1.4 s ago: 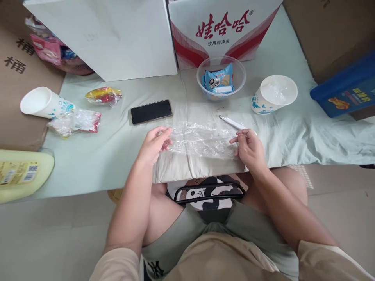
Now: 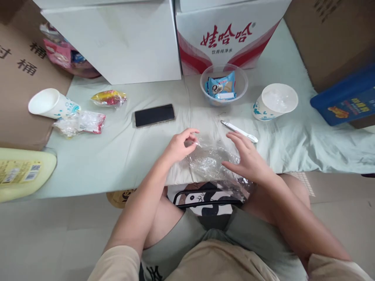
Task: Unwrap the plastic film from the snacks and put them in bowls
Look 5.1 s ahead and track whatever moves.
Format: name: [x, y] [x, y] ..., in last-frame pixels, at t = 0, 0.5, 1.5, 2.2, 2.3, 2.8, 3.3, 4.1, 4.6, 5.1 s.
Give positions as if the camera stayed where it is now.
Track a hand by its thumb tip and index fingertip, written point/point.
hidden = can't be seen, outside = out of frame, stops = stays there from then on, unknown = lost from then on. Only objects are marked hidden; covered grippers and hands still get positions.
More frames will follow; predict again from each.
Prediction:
clear plastic film: [216, 165] [212, 151] [214, 150] [210, 142] [211, 143] [218, 150] [226, 141] [218, 148] [280, 89] hidden
white paper bowl with blue pattern: [275, 102] [275, 102] [275, 102] [275, 102] [275, 102] [275, 102] [275, 102] [275, 102] [275, 102] [271, 88]
left hand: [196, 144]/[199, 133] [209, 143]/[208, 138] [200, 144]/[197, 139] [206, 140]/[205, 136] [205, 141]/[205, 138] [194, 137]/[195, 145] [193, 135]/[190, 136] [215, 143]/[216, 147] [207, 142]/[209, 144] [205, 142]/[206, 146]
right hand: [222, 159]/[222, 135] [219, 137]/[220, 142] [230, 137]/[223, 127] [218, 143]/[220, 143] [218, 142]/[222, 144] [239, 137]/[229, 148] [232, 136]/[237, 137] [219, 147]/[220, 140] [282, 97]/[281, 93] [266, 91]/[262, 91]

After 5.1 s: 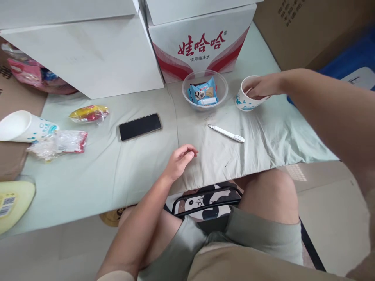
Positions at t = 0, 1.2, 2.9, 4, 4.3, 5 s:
white paper bowl with blue pattern: [250, 94] [247, 48] stops
white paper bowl with blue pattern: [26, 128] [26, 128] [226, 77] [167, 98] stops
left hand: [194, 152]/[196, 155] [193, 157]/[189, 165] [188, 162]/[192, 162] [161, 149]/[166, 150] [95, 145]/[84, 141] unknown

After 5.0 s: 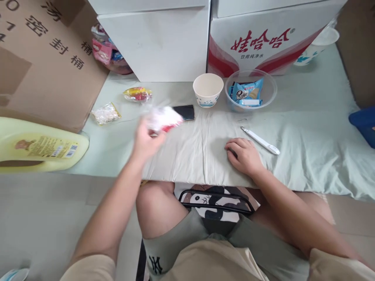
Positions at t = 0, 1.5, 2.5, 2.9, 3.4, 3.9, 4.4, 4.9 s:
red and white snack packet: hidden [206, 135] [211, 134] [223, 149] [225, 139] [224, 141] [217, 149] [223, 154]
clear plastic film: hidden [206, 134] [211, 133] [219, 146] [220, 138] [219, 140] [215, 165] [213, 164]
right hand: [228, 150]/[225, 149] [261, 141]/[264, 134] [264, 142]/[261, 144] [234, 153]/[230, 143] [257, 143]/[250, 137] [250, 152]/[245, 154] [236, 159]/[230, 152] [226, 161]/[224, 143]

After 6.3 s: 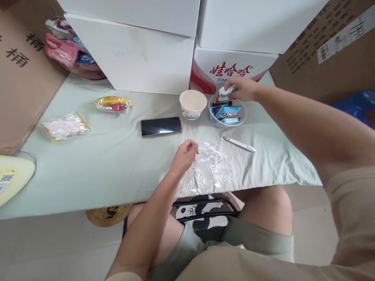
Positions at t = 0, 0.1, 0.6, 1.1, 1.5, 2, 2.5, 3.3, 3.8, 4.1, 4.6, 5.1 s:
red and white snack packet: [226, 93] [225, 96] [222, 103] [225, 101] stops
clear plastic film: [206, 166] [206, 166] [205, 164] [209, 170] [205, 168] [202, 169] [204, 167] [213, 157] [206, 161] [211, 155] [209, 152] [215, 160]
left hand: [198, 145]/[197, 149] [197, 145]/[196, 149] [197, 145]/[196, 150] [205, 153]/[204, 157] [203, 153]/[203, 158] [197, 150]/[197, 154] [189, 138]/[195, 142] [187, 145]/[180, 136] [185, 155]/[182, 146] [185, 155]/[183, 145] [178, 148]/[180, 148] [178, 139]/[176, 143]
right hand: [230, 97]/[223, 91] [229, 101]/[223, 95] [228, 101]/[223, 99] [165, 137]/[156, 126] [171, 135]/[158, 127] [180, 129]/[170, 116] [233, 147]/[235, 149] [241, 144]/[253, 131] [233, 152]/[233, 141] [236, 151]/[237, 137] [245, 144]/[244, 145] [245, 149]/[247, 150]

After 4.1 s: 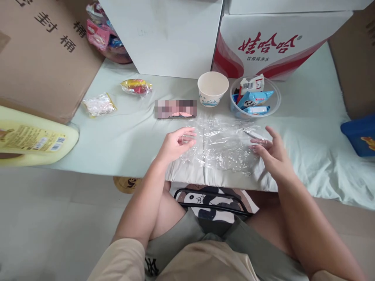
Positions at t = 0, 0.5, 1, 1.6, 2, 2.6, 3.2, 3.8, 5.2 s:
clear plastic film: [223, 146] [221, 141] [226, 151] [215, 168] [212, 159] [221, 148] [226, 158] [227, 142] [233, 139]
left hand: [194, 141]/[194, 131] [188, 133]/[190, 133] [188, 123]/[187, 128] [210, 131]/[207, 137] [198, 122]/[199, 125] [217, 145]/[220, 143] [208, 139]/[214, 144] [220, 146]/[213, 136] [209, 136]/[203, 130]
right hand: [254, 145]/[259, 129] [268, 138]/[266, 140] [266, 143]/[269, 146] [230, 159]/[223, 142] [218, 168]/[221, 168] [228, 146]/[225, 142] [245, 142]/[242, 139] [239, 146]/[240, 133] [245, 139]/[250, 143]

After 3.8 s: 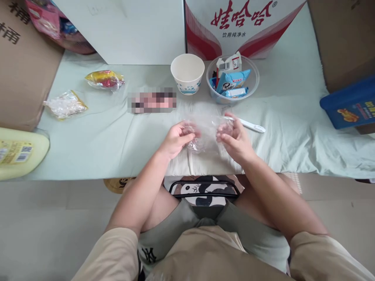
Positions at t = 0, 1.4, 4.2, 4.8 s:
film-wrapped yellow and red snack: [105, 80] [105, 80] [203, 118] [214, 139]
left hand: [198, 136]/[193, 126] [188, 128]/[181, 121] [196, 139]/[197, 138] [210, 146]/[206, 119]
right hand: [217, 134]/[219, 121] [225, 126]/[230, 130] [213, 131]/[221, 121] [227, 140]/[232, 123]

